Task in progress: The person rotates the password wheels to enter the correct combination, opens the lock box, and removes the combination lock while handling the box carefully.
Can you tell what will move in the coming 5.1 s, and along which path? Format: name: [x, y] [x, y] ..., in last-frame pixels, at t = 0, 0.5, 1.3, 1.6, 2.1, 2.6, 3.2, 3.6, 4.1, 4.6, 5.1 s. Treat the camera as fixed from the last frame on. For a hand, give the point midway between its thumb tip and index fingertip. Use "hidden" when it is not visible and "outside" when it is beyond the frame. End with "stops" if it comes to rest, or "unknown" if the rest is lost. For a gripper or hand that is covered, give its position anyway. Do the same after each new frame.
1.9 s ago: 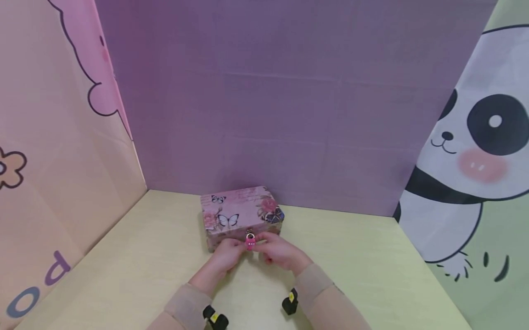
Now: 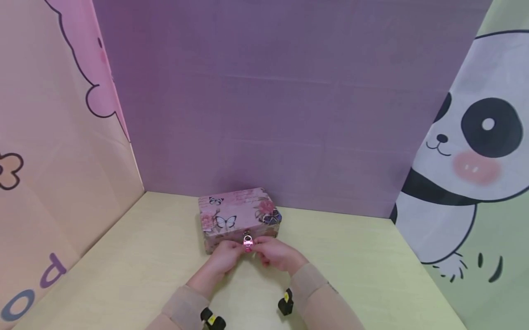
right hand: [250, 248] [249, 248] [255, 241] [257, 240] [251, 246] stops

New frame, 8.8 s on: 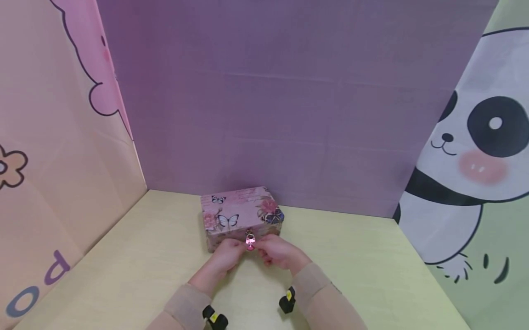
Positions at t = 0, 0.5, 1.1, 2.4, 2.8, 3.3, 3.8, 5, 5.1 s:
right hand: [253, 247] [261, 242] [267, 239] [256, 247] stops

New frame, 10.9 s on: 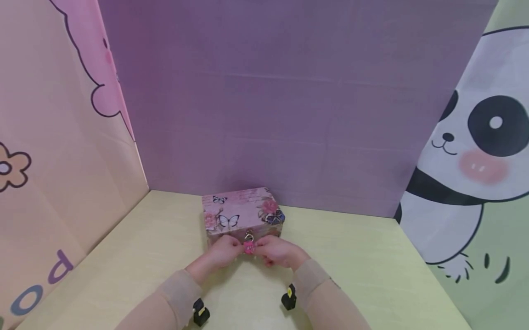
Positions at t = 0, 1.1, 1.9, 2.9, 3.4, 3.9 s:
small pink combination padlock: [249, 246] [248, 246] [248, 245] [248, 244] [254, 244] [264, 237]
left hand: [243, 251] [243, 252] [242, 251] [244, 251] [248, 250] [260, 242]
right hand: [254, 254] [255, 241] [253, 240] [255, 239] [260, 239] [271, 232]

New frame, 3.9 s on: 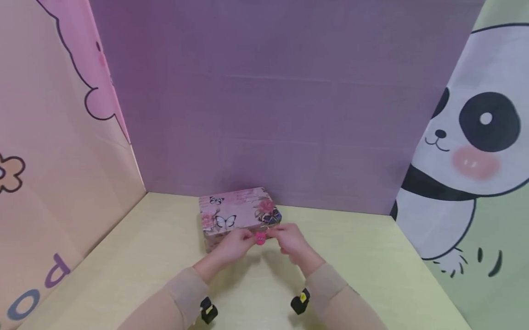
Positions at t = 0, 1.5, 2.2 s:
small pink combination padlock: [261, 237] [286, 263] [285, 279]
left hand: [257, 242] [280, 267] [283, 281]
right hand: [268, 232] [294, 259] [297, 277]

